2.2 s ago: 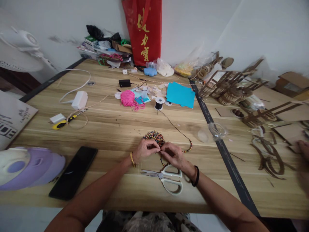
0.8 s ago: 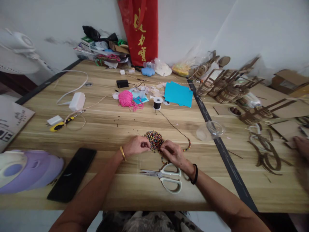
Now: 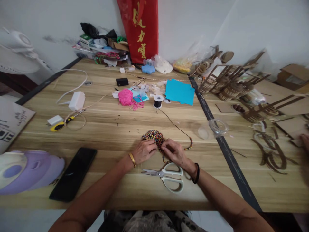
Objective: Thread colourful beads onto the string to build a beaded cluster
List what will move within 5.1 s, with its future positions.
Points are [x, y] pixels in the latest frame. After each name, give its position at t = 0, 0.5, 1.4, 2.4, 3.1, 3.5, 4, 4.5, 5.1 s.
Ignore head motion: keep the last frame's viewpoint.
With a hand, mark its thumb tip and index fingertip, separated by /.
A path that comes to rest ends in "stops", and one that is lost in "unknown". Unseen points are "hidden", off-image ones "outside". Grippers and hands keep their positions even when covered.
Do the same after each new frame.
left hand: [156, 150]/[156, 151] [155, 149]/[156, 150] [156, 150]/[156, 151] [160, 154]/[160, 155] [160, 149]/[160, 150] [159, 147]/[159, 146] stops

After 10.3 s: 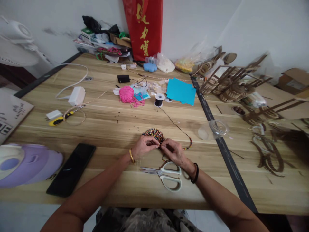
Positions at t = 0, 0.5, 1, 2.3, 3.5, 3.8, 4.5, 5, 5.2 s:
left hand: [158, 147]/[159, 147] [159, 148]/[160, 147] [160, 148]/[160, 146] [160, 149]/[159, 147] [161, 147]/[159, 147] [161, 148]/[160, 149] [162, 158]/[162, 159] [161, 160]/[160, 160] [162, 162]/[162, 164]

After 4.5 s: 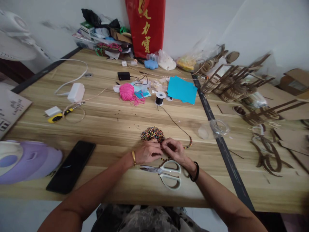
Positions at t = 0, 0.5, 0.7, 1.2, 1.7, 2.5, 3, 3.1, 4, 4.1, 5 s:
left hand: [162, 156]/[162, 157] [161, 158]/[160, 159] [162, 161]/[162, 162] [162, 148]/[160, 150] [161, 146]/[160, 148] [160, 148]/[160, 148] [159, 149]/[160, 150] [159, 149]/[160, 150] [160, 145]/[159, 144] stops

